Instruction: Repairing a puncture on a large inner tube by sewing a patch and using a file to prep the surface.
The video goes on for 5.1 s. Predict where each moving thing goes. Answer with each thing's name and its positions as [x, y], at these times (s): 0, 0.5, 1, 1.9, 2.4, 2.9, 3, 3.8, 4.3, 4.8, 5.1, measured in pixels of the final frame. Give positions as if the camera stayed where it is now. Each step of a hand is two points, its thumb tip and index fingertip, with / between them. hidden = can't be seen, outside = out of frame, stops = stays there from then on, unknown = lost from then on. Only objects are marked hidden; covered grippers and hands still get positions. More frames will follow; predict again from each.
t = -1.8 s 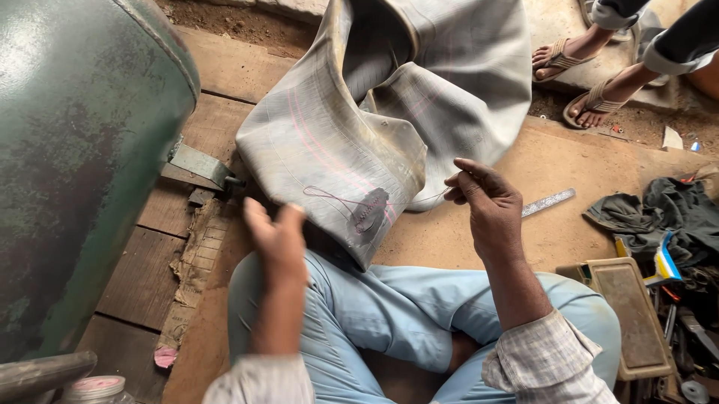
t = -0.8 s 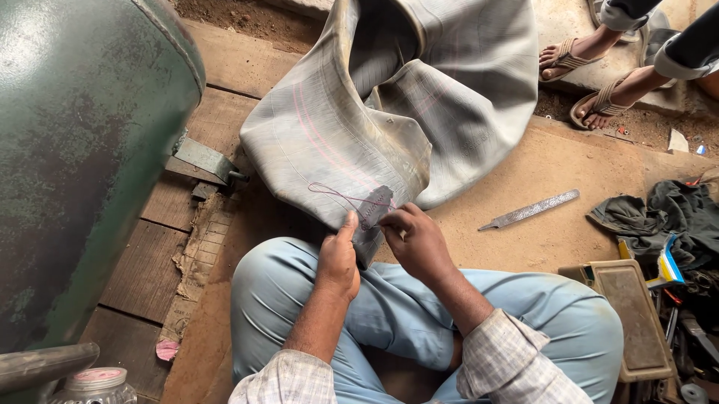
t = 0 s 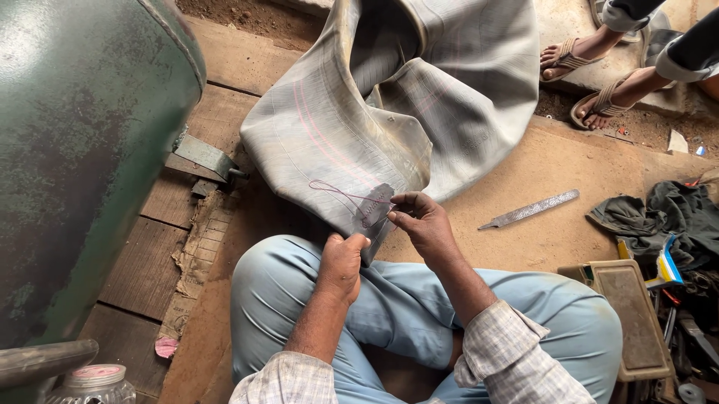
large grey rubber inner tube: [386, 123] [387, 125] [390, 120] [404, 115] [399, 114] [398, 115] [398, 115] [392, 114] stops
sewing needle with pink thread: [388, 213] [370, 215] [368, 212] [367, 211] [366, 212] [367, 218] [365, 216] [366, 222] [370, 232] [392, 214] [407, 228]
left hand: [366, 239]/[360, 234] [374, 240]/[369, 232] [375, 241]/[370, 235] [372, 236]/[370, 232] [370, 236]/[370, 232] [371, 234]/[370, 234] [371, 234]/[370, 234] [364, 205]/[361, 203] [361, 208]/[359, 207] stops
right hand: [391, 214]/[392, 201] [375, 211]/[376, 206] [369, 207]/[368, 209] [364, 208]/[364, 211] [363, 209]/[364, 211] [366, 214]/[366, 216] [366, 214]/[365, 215] [382, 212]/[389, 213] [370, 241]/[379, 246] [401, 216]/[397, 217] [412, 228]/[409, 234]

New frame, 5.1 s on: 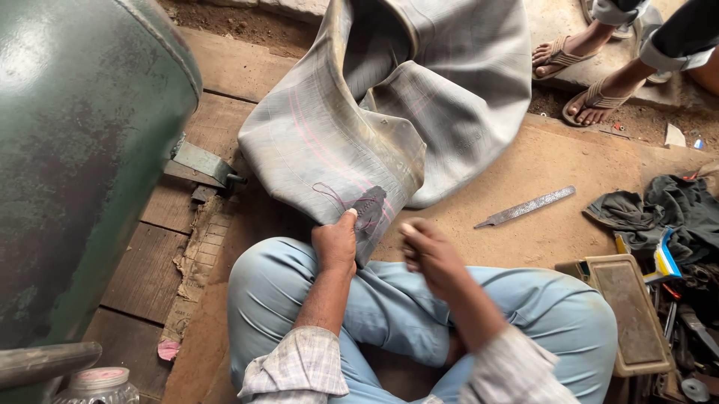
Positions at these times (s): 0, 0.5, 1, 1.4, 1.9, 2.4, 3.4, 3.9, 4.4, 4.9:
sewing needle with pink thread: [402, 228] [585, 320] [475, 249] [367, 229] [366, 206] [362, 205] [362, 274] [384, 221] [387, 281] [385, 267]
left hand: [354, 210]/[352, 209] [352, 210]/[347, 210] [367, 210]/[357, 201] [368, 212]/[366, 205] [360, 221]/[365, 224] [362, 224]/[366, 230] [349, 214]/[358, 216] [352, 210]/[363, 215] stops
right hand: [408, 227]/[405, 234] [591, 309]/[583, 317] [485, 256]/[471, 243] [367, 230]/[367, 225] [367, 199]/[368, 210] [362, 196]/[363, 204] [367, 274]/[367, 279] [393, 219]/[381, 219] [393, 270]/[392, 283] [387, 262]/[392, 281]

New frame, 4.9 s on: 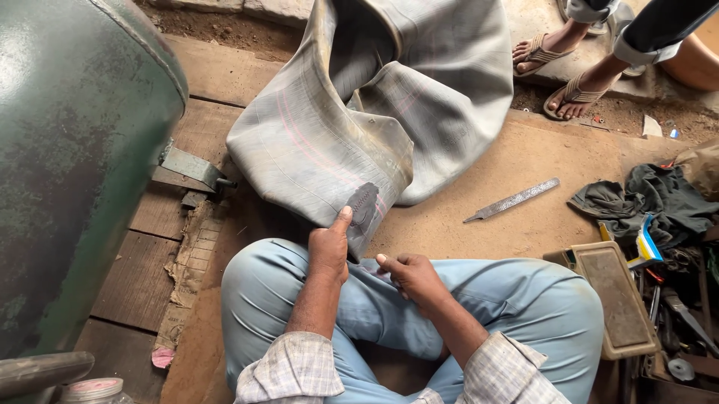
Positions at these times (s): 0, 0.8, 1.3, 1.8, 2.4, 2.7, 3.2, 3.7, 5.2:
sewing needle with pink thread: [379, 261] [374, 266] [431, 258] [523, 284] [655, 302] [610, 295] [372, 227] [351, 208] [349, 223]
left hand: [348, 208]/[350, 211] [346, 210]/[348, 212] [344, 211]/[347, 210] [341, 210]/[345, 212] [334, 208]/[339, 210] [328, 204]/[333, 203] [321, 192]/[326, 189] [320, 188]/[327, 190] [336, 209]/[339, 202]
right hand: [381, 257]/[386, 275] [376, 261]/[388, 283] [439, 258]/[432, 251] [539, 279]/[527, 268] [694, 301]/[684, 300] [630, 288]/[618, 276] [374, 230]/[374, 228] [361, 207]/[358, 207] [353, 228]/[351, 222]

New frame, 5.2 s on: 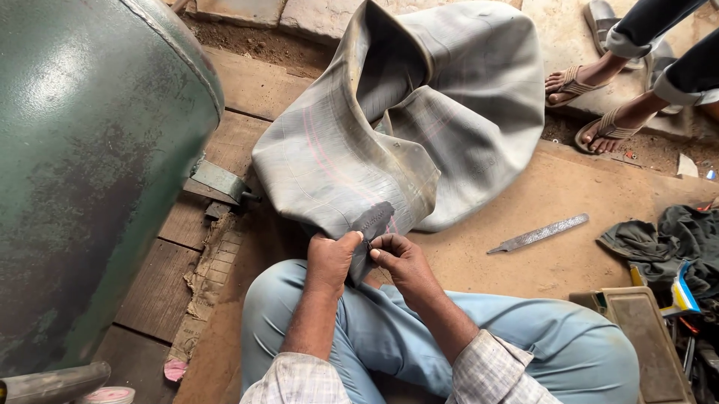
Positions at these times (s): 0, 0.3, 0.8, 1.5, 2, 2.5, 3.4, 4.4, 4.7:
sewing needle with pink thread: [370, 248] [370, 248] [370, 247] [370, 244] [377, 250] [370, 236] [466, 99] [373, 253] [371, 255]
right hand: [373, 253]/[371, 247] [374, 251]/[372, 247] [374, 251]/[373, 247] [372, 246]/[370, 246] [376, 253]/[377, 252] [374, 237]/[374, 233] [476, 83]/[474, 106] [376, 256]/[377, 251] [373, 259]/[375, 254]

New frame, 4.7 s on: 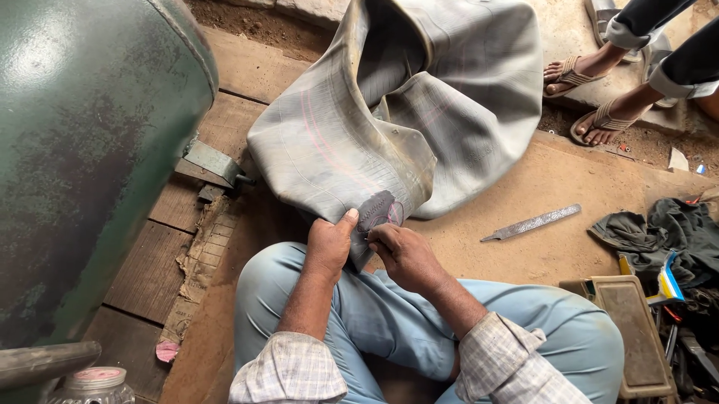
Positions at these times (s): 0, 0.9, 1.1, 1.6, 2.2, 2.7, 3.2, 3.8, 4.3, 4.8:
sewing needle with pink thread: [368, 241] [435, 111] [449, 3] hidden hidden [401, 179] [382, 232] [379, 217] [374, 215] [371, 215]
left hand: [354, 211]/[361, 220] [365, 224]/[360, 216] [363, 223]/[360, 215] [370, 222]/[364, 213] [368, 227]/[364, 218] [371, 212]/[365, 208] [366, 209]/[364, 207] [369, 225]/[371, 221] [376, 242]/[374, 224] [371, 240]/[367, 229]
right hand: [371, 245]/[373, 240] [447, 107]/[430, 106] [480, 9]/[460, 10] outside outside [404, 175]/[398, 162] [391, 236]/[391, 234] [384, 213]/[387, 205] [376, 208]/[377, 209] [370, 209]/[373, 211]

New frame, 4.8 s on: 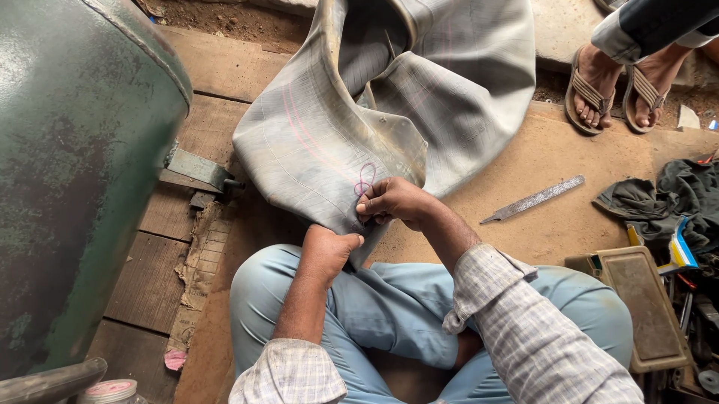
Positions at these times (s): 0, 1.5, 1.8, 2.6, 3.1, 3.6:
large grey rubber inner tube: [382, 118] [377, 119] [379, 119] [379, 119] [373, 119] [364, 125]
sewing needle with pink thread: [359, 214] [359, 219] [360, 218] [367, 237] [384, 230] [422, 267]
left hand: [361, 241]/[357, 229] [360, 238]/[355, 229] [361, 240]/[357, 225] [355, 222]/[358, 224] [352, 223]/[358, 224] [337, 227]/[349, 233]
right hand: [358, 208]/[361, 209] [357, 213]/[362, 216] [357, 216]/[362, 216] [363, 243]/[372, 243] [386, 235]/[385, 234] [426, 267]/[430, 265]

